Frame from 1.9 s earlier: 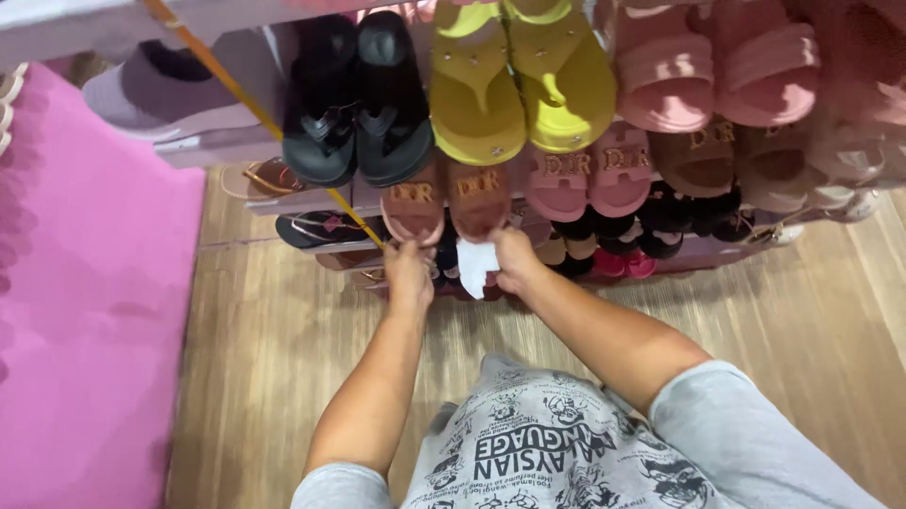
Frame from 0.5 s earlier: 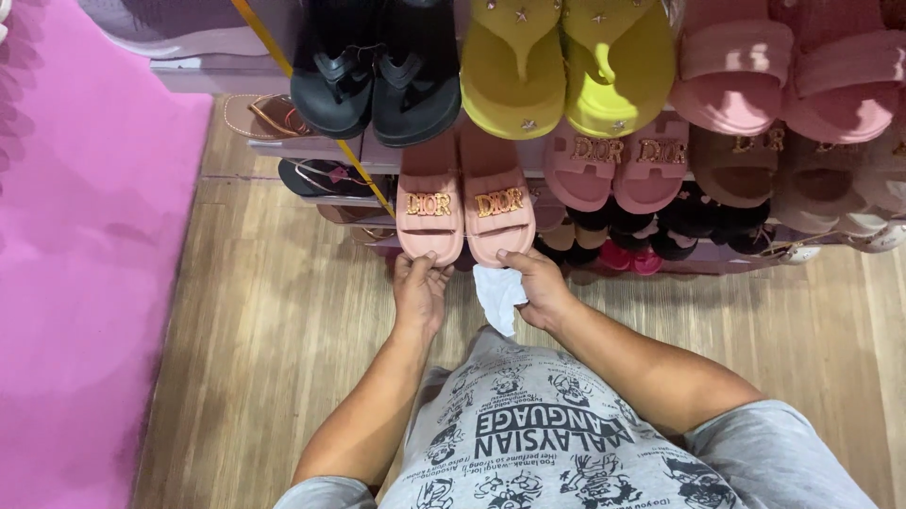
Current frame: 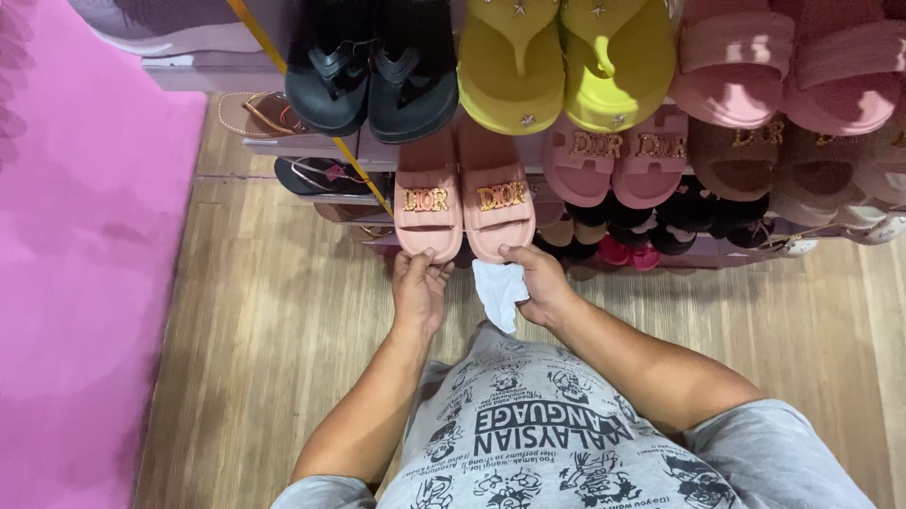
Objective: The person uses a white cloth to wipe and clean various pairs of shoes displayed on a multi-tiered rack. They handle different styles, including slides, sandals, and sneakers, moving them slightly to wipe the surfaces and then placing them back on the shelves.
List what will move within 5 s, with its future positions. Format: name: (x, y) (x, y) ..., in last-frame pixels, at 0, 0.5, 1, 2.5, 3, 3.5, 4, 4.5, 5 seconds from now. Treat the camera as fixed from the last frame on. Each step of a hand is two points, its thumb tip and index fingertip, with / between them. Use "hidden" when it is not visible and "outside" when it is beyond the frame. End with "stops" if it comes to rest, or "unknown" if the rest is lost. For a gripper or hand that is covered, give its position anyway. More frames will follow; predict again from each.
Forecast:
white cloth: (498, 291) (500, 293) (498, 292) (474, 213) (534, 245) (622, 234) (646, 306) (658, 311) (662, 308)
peach Dior slide with ribbed strap: (426, 195) (429, 201) (429, 199) (415, 152) (425, 147) stops
peach Dior slide with ribbed strap: (497, 191) (497, 198) (497, 197) (486, 158) (498, 150) stops
pink Dior slide with cutout strap: (582, 161) (582, 161) (582, 161) (582, 161) (582, 161) (584, 162) (603, 203) stops
pink Dior slide with cutout strap: (650, 163) (650, 163) (650, 163) (650, 163) (650, 163) (652, 164) (657, 198) (668, 198) (670, 199)
left hand: (433, 249)/(419, 251) (435, 255)/(419, 253) (435, 255)/(419, 251) (408, 165)/(400, 174) (439, 215)/(441, 217) (584, 192)/(571, 186) (601, 261)/(585, 253) (609, 268)/(588, 260) (609, 265)/(591, 258)
right hand: (497, 251)/(501, 248) (499, 257)/(501, 251) (498, 257)/(500, 250) (493, 179)/(491, 185) (555, 202)/(553, 214) (642, 199)/(643, 209) (650, 273)/(655, 252) (665, 278)/(668, 257) (667, 269)/(674, 254)

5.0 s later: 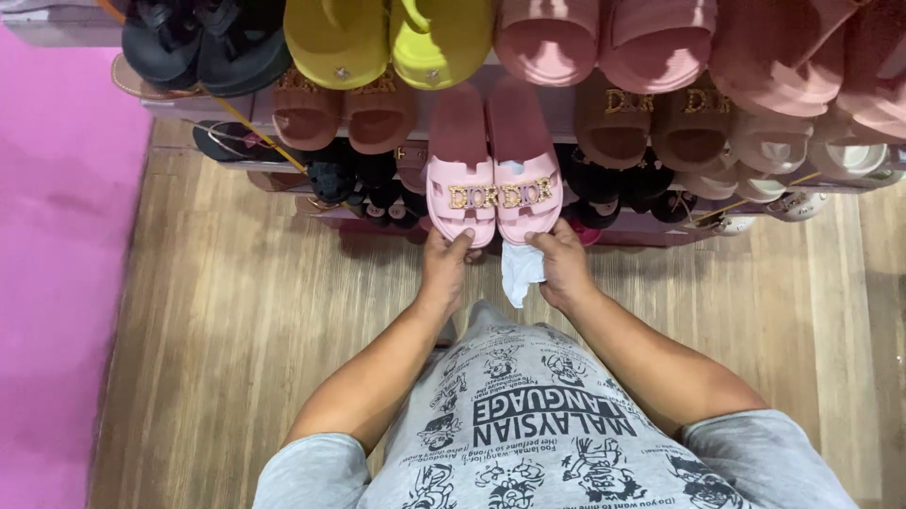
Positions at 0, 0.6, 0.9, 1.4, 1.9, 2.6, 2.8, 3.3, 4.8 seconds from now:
white cloth: (520, 270) (518, 264) (519, 233) (510, 189) (408, 209) (393, 261) (399, 304) (447, 418) (409, 380)
peach Dior slide with ribbed strap: (306, 105) (306, 105) (306, 105) (306, 105) (306, 105) (309, 163) (304, 198) (352, 302) (299, 248)
peach Dior slide with ribbed strap: (379, 109) (379, 109) (379, 109) (379, 109) (379, 109) (369, 155) (374, 189) (424, 298) (395, 249)
pink Dior slide with cutout strap: (460, 168) (462, 161) (459, 146) (455, 119) (431, 110) stops
pink Dior slide with cutout strap: (524, 163) (522, 158) (526, 140) (523, 116) (512, 111) stops
left hand: (473, 228)/(460, 222) (469, 221)/(457, 215) (471, 190)/(460, 182) (472, 146)/(471, 140) (298, 147)/(304, 150) (323, 225)/(305, 215) (327, 266)/(306, 254) (370, 365)/(351, 353) (332, 342)/(295, 290)
right hand: (523, 232)/(533, 217) (521, 223)/(535, 210) (524, 191)/(533, 187) (524, 160)/(525, 161) (414, 158)/(412, 174) (387, 222)/(391, 202) (393, 261)/(398, 240) (444, 368)/(451, 344) (417, 338)/(426, 304)

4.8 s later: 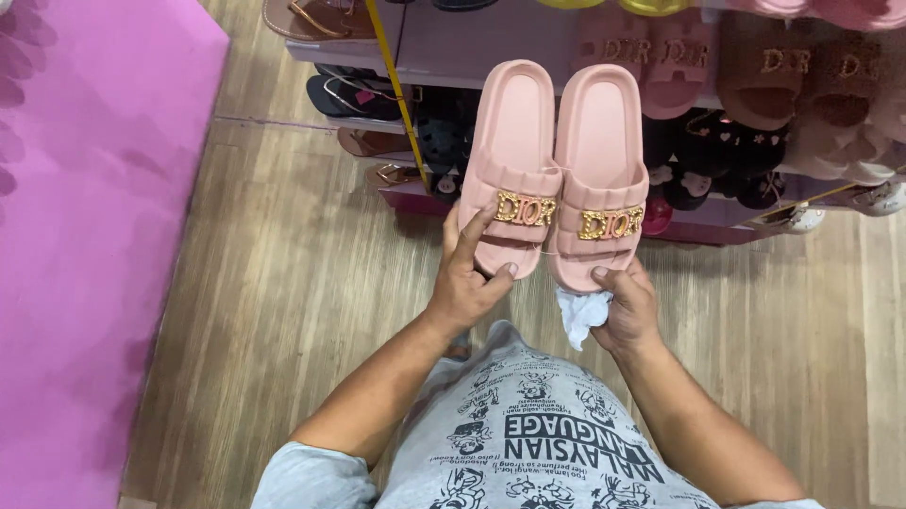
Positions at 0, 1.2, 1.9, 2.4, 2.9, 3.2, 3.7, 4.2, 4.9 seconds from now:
white cloth: (582, 314) (591, 311) (586, 316) (583, 321) (577, 315) (577, 298) (524, 191) (495, 139) (505, 147)
peach Dior slide with ribbed strap: (511, 170) (513, 172) (506, 185) (500, 197) (499, 200) (495, 195) (450, 93) (433, 74) (439, 63)
peach Dior slide with ribbed strap: (599, 178) (607, 172) (598, 182) (592, 189) (583, 199) (576, 192) (529, 93) (508, 67) (504, 70)
left hand: (509, 272)/(493, 213) (514, 253)/(513, 215) (515, 263)/(505, 232) (512, 270)/(479, 230) (484, 254)/(437, 219) (482, 245)/(447, 223) (438, 138)/(410, 115) (426, 80)/(400, 69) (413, 64)/(408, 78)
right hand: (596, 272)/(602, 242) (606, 267)/(610, 232) (603, 272)/(599, 237) (597, 277)/(594, 242) (580, 272)/(579, 243) (580, 256)/(577, 238) (525, 145)/(527, 133) (506, 104)/(502, 99) (529, 111)/(525, 120)

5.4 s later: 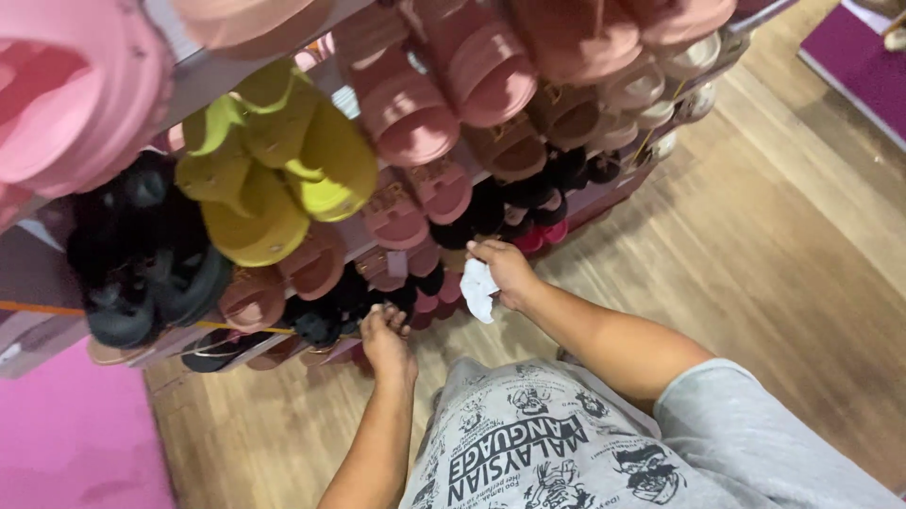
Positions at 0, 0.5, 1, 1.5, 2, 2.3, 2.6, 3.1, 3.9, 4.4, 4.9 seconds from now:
white cloth: (478, 288) (552, 235) (559, 244) (547, 235) (547, 248) (542, 265) (555, 261) (578, 301) (526, 470) (510, 464) (521, 442)
left hand: (376, 307)/(381, 310) (510, 259)/(509, 261) (506, 270)/(505, 271) (501, 263)/(500, 263) (498, 279)/(497, 279) (499, 300)/(499, 300) (508, 292)/(506, 292) (516, 329)/(515, 327) (493, 455)/(503, 436) (508, 464)/(501, 461) (501, 441)/(500, 441)
right hand: (468, 246)/(469, 256) (555, 219)/(552, 215) (560, 219)/(549, 219) (551, 217)/(543, 214) (549, 231)/(542, 228) (544, 247)/(536, 245) (557, 244)/(550, 241) (584, 283)/(577, 278) (545, 489)/(513, 464) (526, 462)/(503, 442) (529, 431)/(515, 421)

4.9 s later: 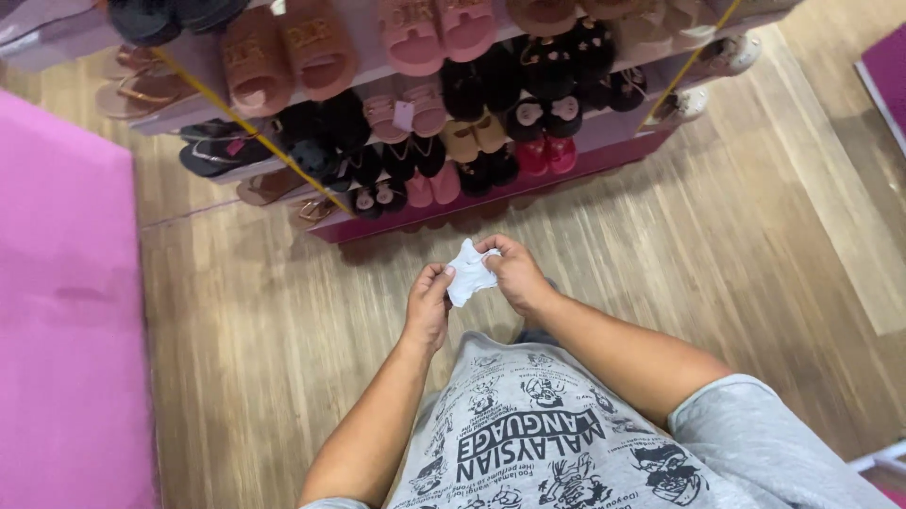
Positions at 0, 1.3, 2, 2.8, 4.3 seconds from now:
white cloth: (470, 273) (633, 213) (655, 127) hidden hidden
black clog with laces and charms: (627, 88) (627, 88) (627, 88) (627, 90) (645, 89)
left hand: (453, 268)/(452, 271) (589, 210)/(585, 214) (649, 120)/(643, 117) (609, 107)/(621, 95) (615, 122)/(625, 105)
right hand: (480, 263)/(470, 253) (648, 204)/(640, 192) (661, 116)/(657, 113) (625, 119)/(632, 95) (652, 113)/(657, 95)

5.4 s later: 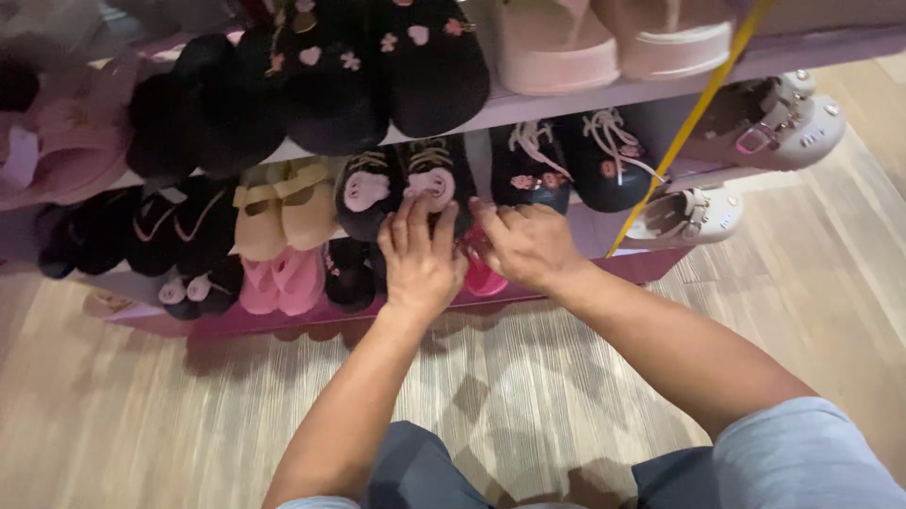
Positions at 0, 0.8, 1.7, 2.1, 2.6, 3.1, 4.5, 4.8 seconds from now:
beige strap sandal: (259, 213) (259, 213) (259, 213) (259, 213) (259, 213) (252, 215) (232, 220) (228, 226)
beige strap sandal: (309, 204) (309, 204) (309, 204) (309, 204) (309, 204) (298, 201) (293, 205) (280, 212)
left hand: (457, 241)/(454, 206) (382, 239)/(386, 211) (382, 235)/(384, 219) (380, 236)/(386, 222) (358, 251)/(339, 230) (300, 245)/(302, 230) (262, 258)/(242, 235) (201, 285)/(177, 263)
right hand: (476, 243)/(479, 211) (450, 238)/(441, 215) (463, 242)/(453, 210) (468, 234)/(457, 210) (417, 270)/(432, 241) (361, 276)/(354, 249) (319, 249)/(305, 230) (281, 292)/(268, 262)

